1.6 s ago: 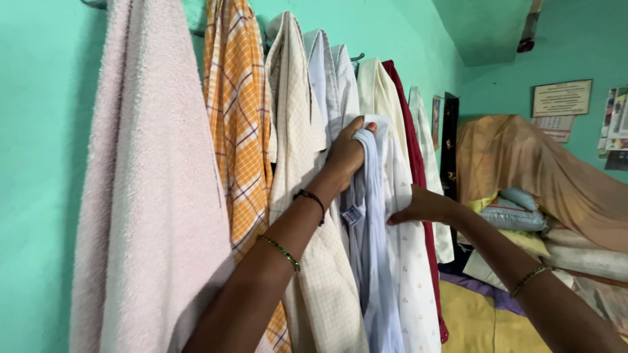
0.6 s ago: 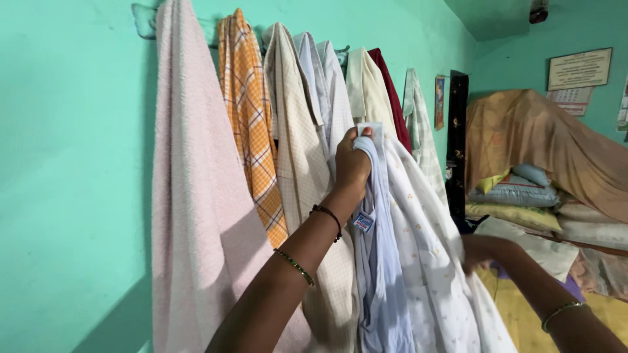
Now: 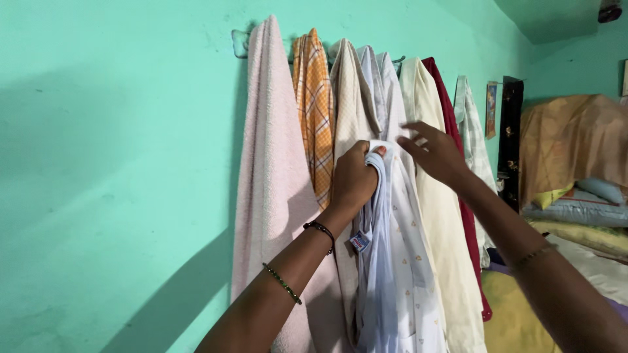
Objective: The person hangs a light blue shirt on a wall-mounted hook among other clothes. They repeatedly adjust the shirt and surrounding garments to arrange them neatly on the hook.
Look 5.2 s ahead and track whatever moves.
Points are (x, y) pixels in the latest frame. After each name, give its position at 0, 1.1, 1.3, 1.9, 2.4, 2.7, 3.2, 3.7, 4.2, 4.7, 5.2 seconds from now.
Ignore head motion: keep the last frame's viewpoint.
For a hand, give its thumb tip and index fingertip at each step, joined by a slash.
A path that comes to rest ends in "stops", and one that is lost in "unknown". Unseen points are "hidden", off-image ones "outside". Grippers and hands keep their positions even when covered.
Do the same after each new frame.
white shirt with small printed motifs: (414, 255) (395, 246) (402, 239) (424, 247) (411, 226) (405, 208) (407, 172) (399, 172) (400, 169) (400, 176) (397, 187)
light blue sleeveless undershirt: (378, 260) (364, 252) (369, 246) (382, 241) (371, 216) (374, 207) (377, 184) (377, 191) (379, 192) (377, 194) (374, 215)
beige fine-checked shirt: (348, 132) (351, 122) (360, 107) (500, 216) (581, 225) (548, 188) (461, 176) (431, 176) (431, 177) (426, 179) (425, 198)
left hand: (383, 146)/(374, 149) (357, 147)/(348, 148) (360, 142)/(355, 135) (380, 118)/(370, 122) (375, 86)/(359, 94) (390, 85)/(353, 86) (419, 74)/(375, 51) (386, 79)/(382, 54) (387, 83)/(382, 55) (388, 91)/(380, 60) (389, 111)/(394, 87)
right hand: (398, 142)/(402, 125) (356, 95)/(350, 80) (372, 73)/(367, 58) (577, 88)/(577, 72) outside (526, 81)/(530, 67) (468, 86)/(472, 74) (419, 81)/(418, 59) (405, 73)/(407, 49) (384, 91)/(396, 70) (383, 135)/(390, 121)

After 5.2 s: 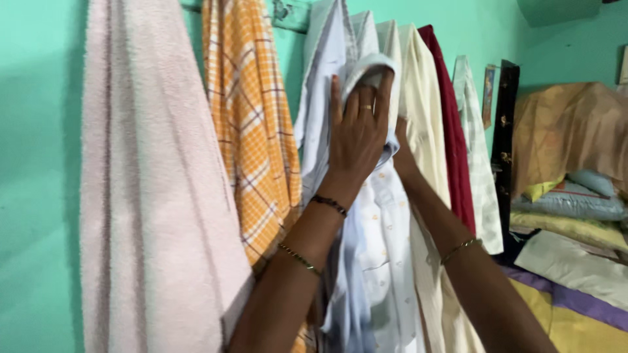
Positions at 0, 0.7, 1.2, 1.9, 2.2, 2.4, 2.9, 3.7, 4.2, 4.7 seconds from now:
white shirt with small printed motifs: (385, 230) (375, 285) (386, 302) (384, 310) (394, 306) (402, 294) (400, 282) (398, 270) (413, 286) (422, 301)
light blue sleeveless undershirt: (348, 275) (329, 320) (331, 332) (337, 340) (342, 335) (366, 323) (376, 302) (370, 293) (382, 295) (394, 298)
beige fine-checked shirt: (424, 240) (421, 212) (433, 213) (428, 208) (454, 138) stops
plain cream shirt: (427, 137) (462, 166) (483, 201) (469, 201) (461, 187) (448, 176) (414, 177) (420, 177) (426, 173) (446, 191)
maroon shirt: (454, 142) (454, 142) (454, 142) (454, 142) (454, 142) (454, 142) (454, 142) (490, 193) (488, 161) (488, 161)
left hand: (376, 109)/(386, 73) (377, 206)/(391, 195) (378, 227)/(418, 210) (382, 232)/(422, 225) (405, 223)/(452, 223) (420, 205)/(470, 204) (395, 208)/(393, 202) (406, 205)/(402, 206) (418, 207)/(425, 204) (382, 209)/(404, 167)
right hand: (367, 136)/(376, 115) (467, 219)/(465, 212) (432, 247)/(453, 216) (420, 296)/(404, 278) (441, 241)/(481, 219) (422, 244)/(448, 216) (423, 227)/(405, 221) (436, 256)/(431, 258) (429, 224)/(445, 199) (461, 223)/(479, 207)

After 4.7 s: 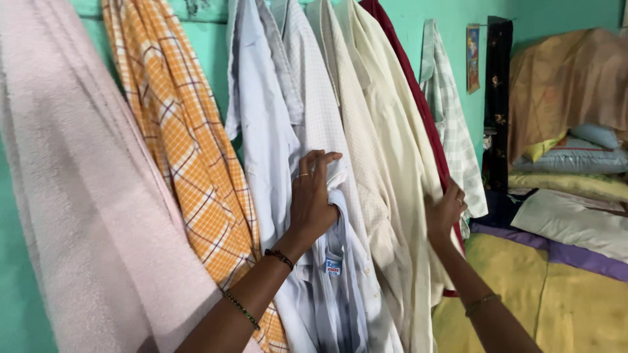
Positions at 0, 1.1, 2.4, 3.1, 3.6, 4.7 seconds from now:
white shirt with small printed motifs: (365, 279) (320, 282) (319, 265) (318, 268) (298, 276) (328, 278)
light blue sleeveless undershirt: (339, 279) (279, 293) (283, 245) (287, 254) (260, 263) (288, 260)
light blue collared shirt: (267, 157) (267, 157) (267, 157) (237, 78) (219, 70) (54, 153)
pale grey fine-checked shirt: (324, 132) (345, 181) (242, 208) stops
plain cream shirt: (407, 167) (386, 202) stops
left hand: (325, 196)/(336, 153) (291, 197)/(258, 139) (255, 123)/(215, 54) (257, 123)/(252, 95) (255, 115)/(202, 50) (277, 135)/(291, 97)
right hand: (426, 196)/(442, 178) (371, 206)/(382, 182) (319, 107)/(337, 79) (246, 75)/(263, 78) (266, 31)/(266, 33) (296, 207)/(298, 192)

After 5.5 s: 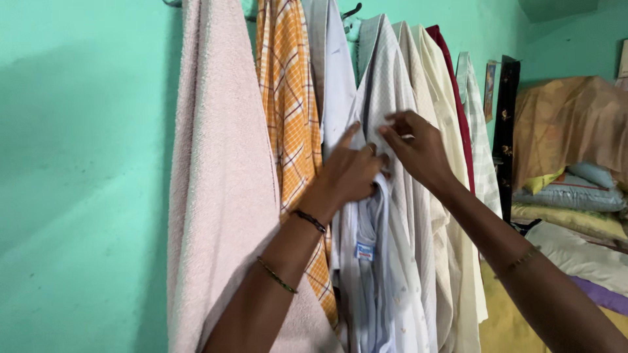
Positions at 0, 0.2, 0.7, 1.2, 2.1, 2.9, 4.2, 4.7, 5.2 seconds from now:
white shirt with small printed motifs: (404, 284) (407, 309) outside outside outside (382, 319) (382, 289) (379, 287) (383, 317)
light blue sleeveless undershirt: (369, 270) (383, 295) outside outside (358, 347) (355, 317) (358, 284) (356, 282) (359, 300)
light blue collared shirt: (338, 113) (338, 123) (337, 184) (355, 215) (323, 151) (328, 138) (330, 126) (326, 128) (329, 135)
pale grey fine-checked shirt: (407, 191) (407, 191) (407, 191) (407, 191) (394, 196) (399, 196) (406, 179) (396, 183) (394, 220)
left hand: (363, 176)/(377, 165) (386, 207)/(396, 196) (410, 309)/(414, 297) (453, 329)/(455, 297) (337, 228)/(335, 198) (340, 237)/(333, 228) (349, 220)/(341, 210) (349, 219)/(346, 209) (349, 230)/(351, 219)
right hand: (382, 129)/(387, 117) (331, 147)/(356, 98) (330, 259)/(340, 238) (367, 307)/(383, 285) (384, 207)/(430, 179) (408, 99)/(423, 89) (381, 27)/(385, 14) (360, 35)/(369, 28) (352, 125)/(368, 98)

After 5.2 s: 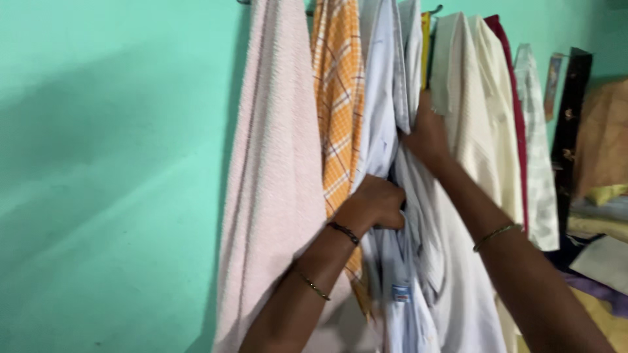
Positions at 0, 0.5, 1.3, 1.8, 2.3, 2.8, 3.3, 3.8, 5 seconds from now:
white shirt with small printed motifs: (422, 314) (490, 343) outside outside (618, 324) (624, 313) (620, 319) (601, 315) outside
light blue sleeveless undershirt: (397, 294) (466, 340) outside (614, 345) (555, 331) (556, 340) (543, 336) (530, 330) (524, 338)
light blue collared shirt: (381, 127) (406, 180) stops
pale grey fine-checked shirt: (442, 216) (452, 193) stops
left hand: (392, 224)/(393, 214) (493, 261)/(527, 260) outside outside (614, 237)/outside (581, 253)/(597, 232) (595, 237)/(586, 234) (580, 231)/(583, 224) (591, 248)/(572, 229)
right hand: (400, 120)/(419, 94) (462, 256)/(458, 237) outside outside outside/(610, 206) outside/(615, 178) outside/(625, 179) outside/(606, 181) outside

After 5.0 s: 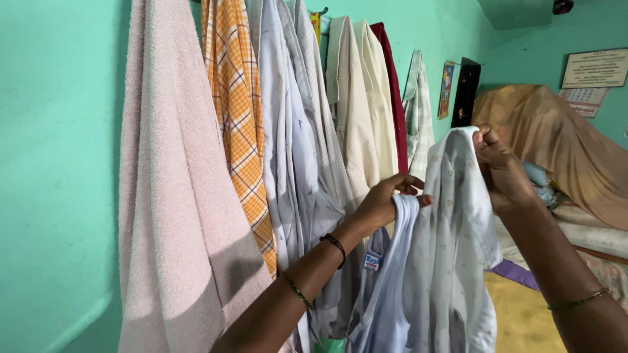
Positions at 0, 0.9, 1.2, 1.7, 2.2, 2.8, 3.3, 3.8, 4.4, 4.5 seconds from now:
white shirt with small printed motifs: (453, 240) (437, 248) (431, 252) (429, 260) (413, 260) (419, 241) (409, 240) (397, 230) (376, 171) (369, 165)
light blue sleeveless undershirt: (388, 279) (376, 272) (365, 266) (345, 270) (366, 265) (369, 275) (361, 274) (351, 231) (316, 219) (313, 216)
light blue collared shirt: (289, 157) (289, 157) (289, 157) (289, 157) (289, 157) (289, 157) (289, 157) (289, 157) (262, 87) (261, 82)
left hand: (430, 203)/(422, 191) (412, 173)/(395, 168) (405, 164)/(404, 153) (397, 180)/(409, 170) (399, 169)/(410, 160) (400, 205)/(406, 196) (403, 195)/(397, 200) (381, 139)/(385, 132) (307, 140)/(303, 142) (308, 138)/(305, 140)
right hand: (474, 137)/(475, 136) (467, 154)/(458, 160) (441, 171)/(438, 177) (460, 183)/(453, 186) (407, 203)/(412, 185) (431, 156)/(423, 159) (405, 149)/(405, 153) (402, 167)/(399, 168) (339, 41)/(358, 1) (335, 35)/outside

